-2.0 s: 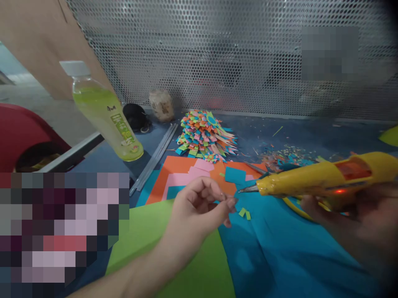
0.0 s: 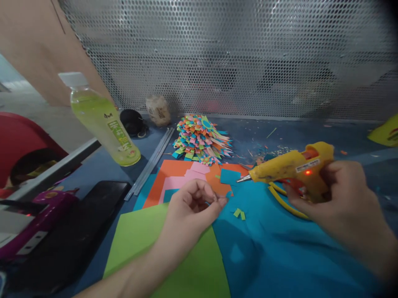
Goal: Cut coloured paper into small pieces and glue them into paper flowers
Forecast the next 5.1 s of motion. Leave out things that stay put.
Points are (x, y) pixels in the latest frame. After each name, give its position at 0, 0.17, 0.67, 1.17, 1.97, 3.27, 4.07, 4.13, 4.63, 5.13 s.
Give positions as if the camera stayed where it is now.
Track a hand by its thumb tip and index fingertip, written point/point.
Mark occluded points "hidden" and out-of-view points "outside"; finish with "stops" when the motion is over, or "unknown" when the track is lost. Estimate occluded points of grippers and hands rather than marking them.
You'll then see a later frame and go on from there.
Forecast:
yellow hot glue gun: (297, 166) (303, 154) (315, 163) (324, 167) stops
blue paper disc with orange centre: (228, 195) (227, 194) (223, 192) (222, 191) (226, 190) (249, 227) (252, 231) stops
small green paper piece: (237, 213) (237, 213) (237, 213) (237, 213) (238, 210) (256, 212) (255, 217) stops
left hand: (226, 199)/(211, 203) (225, 197)/(211, 202) (221, 194)/(208, 199) (221, 194)/(209, 199) (225, 194)/(213, 198) (223, 211)/(239, 201) (229, 221)/(242, 206) (229, 221)/(243, 206) (230, 225)/(246, 209) (238, 222)/(245, 200)
right hand: (285, 189)/(311, 176) (298, 174)/(317, 164) (309, 165)/(322, 168) (250, 226)/(243, 197) (240, 212)/(234, 199) (255, 209)/(256, 215) (259, 214)/(253, 221) (258, 214)/(253, 222) (257, 217)/(253, 224) (259, 213)/(254, 220)

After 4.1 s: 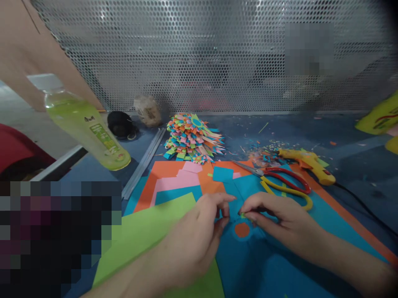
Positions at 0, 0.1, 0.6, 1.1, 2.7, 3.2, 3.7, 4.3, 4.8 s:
blue paper disc with orange centre: (242, 229) (242, 229) (242, 231) (244, 229) (246, 245) (246, 246) (249, 247) (243, 225) (241, 231)
small green paper piece: (243, 215) (242, 215) (242, 217) (245, 215) hidden hidden hidden (251, 210) (248, 214)
left hand: (220, 221)/(232, 205) (220, 221)/(232, 205) (221, 224)/(236, 208) (227, 221)/(234, 199) (235, 294)/(265, 292) (229, 287)/(264, 285) (234, 279)/(262, 267) (224, 219)/(222, 189) (230, 216)/(226, 190)

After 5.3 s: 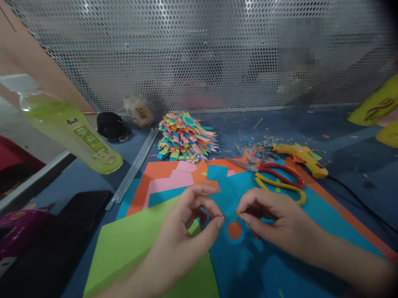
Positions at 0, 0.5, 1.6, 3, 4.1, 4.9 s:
blue paper disc with orange centre: (234, 231) (234, 230) (235, 229) (247, 251) (246, 252) (234, 222)
small green paper piece: (238, 214) (238, 214) (239, 214) (260, 243) (260, 243) (246, 211)
left hand: (221, 215)/(216, 194) (216, 209)/(214, 195) (224, 216)/(221, 198) (239, 246)/(228, 209) (241, 248)/(229, 211) (229, 217)/(215, 198)
right hand: (242, 216)/(242, 221) (242, 214)/(240, 219) (242, 214)/(243, 219) (243, 224)/(248, 231) (245, 226)/(254, 237) (246, 198)/(234, 204)

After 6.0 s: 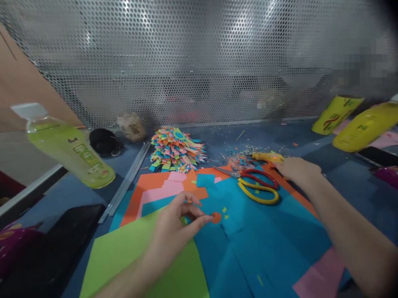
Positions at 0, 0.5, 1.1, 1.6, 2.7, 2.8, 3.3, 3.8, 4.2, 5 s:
yellow hot glue gun: (273, 153) (276, 149) (252, 152) (243, 158) stops
blue paper disc with orange centre: (216, 218) (225, 223) stops
left hand: (210, 213)/(200, 206) (199, 200)/(193, 203) (244, 152)/(225, 135) (244, 147)/(223, 142) (226, 151)/(229, 155) (225, 152)/(228, 154) (234, 152)/(233, 152) (227, 153)/(231, 154) (219, 143)/(221, 141) (227, 147)/(233, 140)

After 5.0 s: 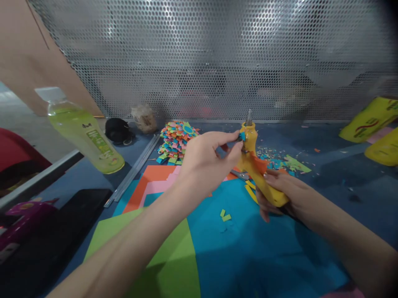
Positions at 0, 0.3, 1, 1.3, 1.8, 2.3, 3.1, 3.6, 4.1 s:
yellow hot glue gun: (251, 161) (251, 162) (251, 162) (252, 162) (252, 165) (251, 167) (252, 166) (250, 170) (254, 165)
left hand: (236, 145)/(243, 137) (237, 145)/(244, 148) (235, 145)/(247, 142) (239, 142)/(246, 142) (239, 146)/(245, 149) (241, 146)/(241, 156) (241, 145)/(249, 147) (235, 146)/(241, 150) (245, 148)/(252, 144)
right hand: (260, 174)/(255, 183) (258, 175)/(253, 180) (255, 175)/(252, 179) (258, 174)/(256, 183) (255, 181)/(254, 186) (248, 186)/(257, 195) (261, 179)/(267, 202) (253, 185)/(260, 198) (260, 181)/(267, 199)

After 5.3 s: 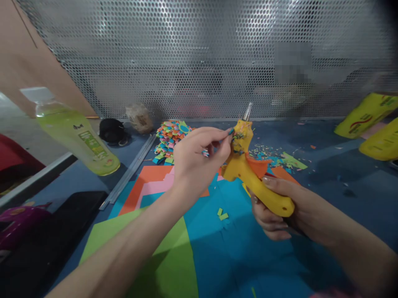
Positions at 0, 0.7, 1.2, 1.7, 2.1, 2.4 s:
left hand: (225, 139)/(235, 140) (233, 142)/(240, 144) (224, 145)/(229, 153) (220, 147)/(225, 150) (225, 149)/(231, 149) (229, 149)/(229, 140)
right hand: (258, 176)/(268, 207) (255, 179)/(263, 204) (249, 184)/(264, 212) (253, 180)/(275, 215) (259, 174)/(276, 207) (259, 176)/(267, 208)

